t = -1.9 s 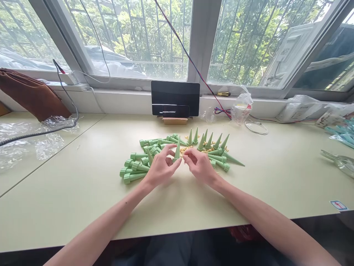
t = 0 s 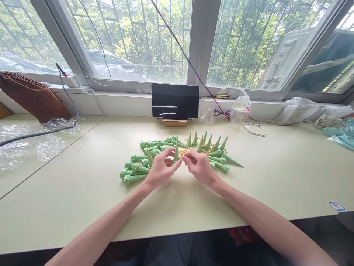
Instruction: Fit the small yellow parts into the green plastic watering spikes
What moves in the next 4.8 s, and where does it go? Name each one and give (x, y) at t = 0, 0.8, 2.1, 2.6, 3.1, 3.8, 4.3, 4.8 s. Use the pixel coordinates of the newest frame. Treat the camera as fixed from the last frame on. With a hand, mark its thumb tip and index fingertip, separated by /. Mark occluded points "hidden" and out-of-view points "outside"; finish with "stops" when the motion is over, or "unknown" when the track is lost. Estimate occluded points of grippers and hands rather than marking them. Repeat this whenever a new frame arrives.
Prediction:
left hand: (183, 160)/(181, 153) (183, 160)/(180, 154) (183, 162)/(180, 155) (183, 161)/(181, 157) (183, 161)/(181, 158) (184, 162)/(182, 161) stops
right hand: (183, 157)/(183, 161) (183, 156)/(184, 164) (183, 157)/(187, 169) (182, 158)/(184, 168) (182, 158)/(186, 170) (181, 159)/(183, 171) (181, 158)/(185, 171) (182, 158)/(188, 175)

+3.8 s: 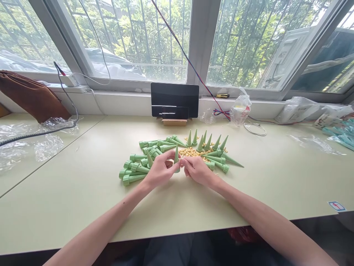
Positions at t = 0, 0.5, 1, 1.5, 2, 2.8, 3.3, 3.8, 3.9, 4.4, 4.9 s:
right hand: (181, 159)/(183, 171) (181, 157)/(185, 171) (182, 158)/(188, 175) (182, 157)/(185, 167) (181, 158)/(187, 165) (182, 157)/(188, 168) (182, 160)/(181, 161) (182, 158)/(185, 167) (182, 158)/(182, 164) (182, 158)/(184, 166) (182, 157)/(182, 163)

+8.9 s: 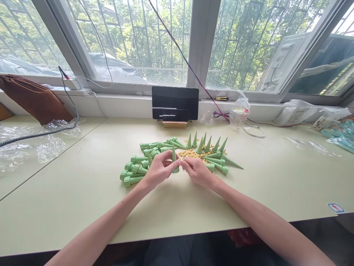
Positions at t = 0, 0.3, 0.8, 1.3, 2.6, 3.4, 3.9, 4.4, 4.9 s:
right hand: (181, 162)/(188, 171) (182, 160)/(188, 173) (181, 162)/(189, 175) (180, 163)/(181, 168) (181, 161)/(189, 173) (181, 161)/(187, 174) (180, 164)/(191, 173) (181, 163)/(192, 173) (182, 162)/(187, 171)

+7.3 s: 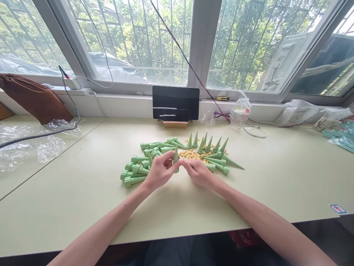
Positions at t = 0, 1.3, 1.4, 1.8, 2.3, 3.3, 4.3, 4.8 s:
green plastic watering spike: (176, 159) (175, 162) (175, 162) (177, 162) (176, 162) (176, 162) (181, 163) (183, 167)
left hand: (184, 162)/(179, 165) (176, 151)/(177, 157) (176, 151)/(179, 157) (177, 152)/(181, 157) (177, 152)/(177, 160) (180, 156)/(175, 163) (184, 169)/(183, 171) (186, 170)/(188, 168)
right hand: (182, 161)/(193, 170) (182, 164)/(182, 167) (182, 165)/(183, 168) (183, 161)/(180, 166) (186, 156)/(189, 165) (184, 159)/(192, 170) (184, 157)/(185, 162) (187, 161)/(190, 167)

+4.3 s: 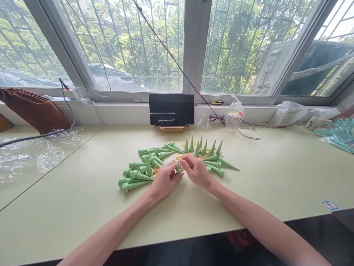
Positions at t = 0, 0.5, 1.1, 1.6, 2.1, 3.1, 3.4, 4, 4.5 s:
green plastic watering spike: (179, 168) (180, 171) (196, 151) (196, 153) (195, 153) (192, 150) (191, 150) (191, 149) (192, 145)
left hand: (182, 173)/(181, 175) (184, 174)/(186, 172) (185, 177)/(187, 181) (187, 179)/(188, 184) (187, 180)/(187, 185) (186, 182)/(187, 187) stops
right hand: (181, 161)/(182, 166) (184, 165)/(187, 171) (193, 138)/(195, 141) (190, 141)/(192, 146) (192, 141)/(195, 147) (191, 142)/(193, 148) (192, 144)/(193, 150) (193, 143)/(191, 143) (174, 158)/(174, 161)

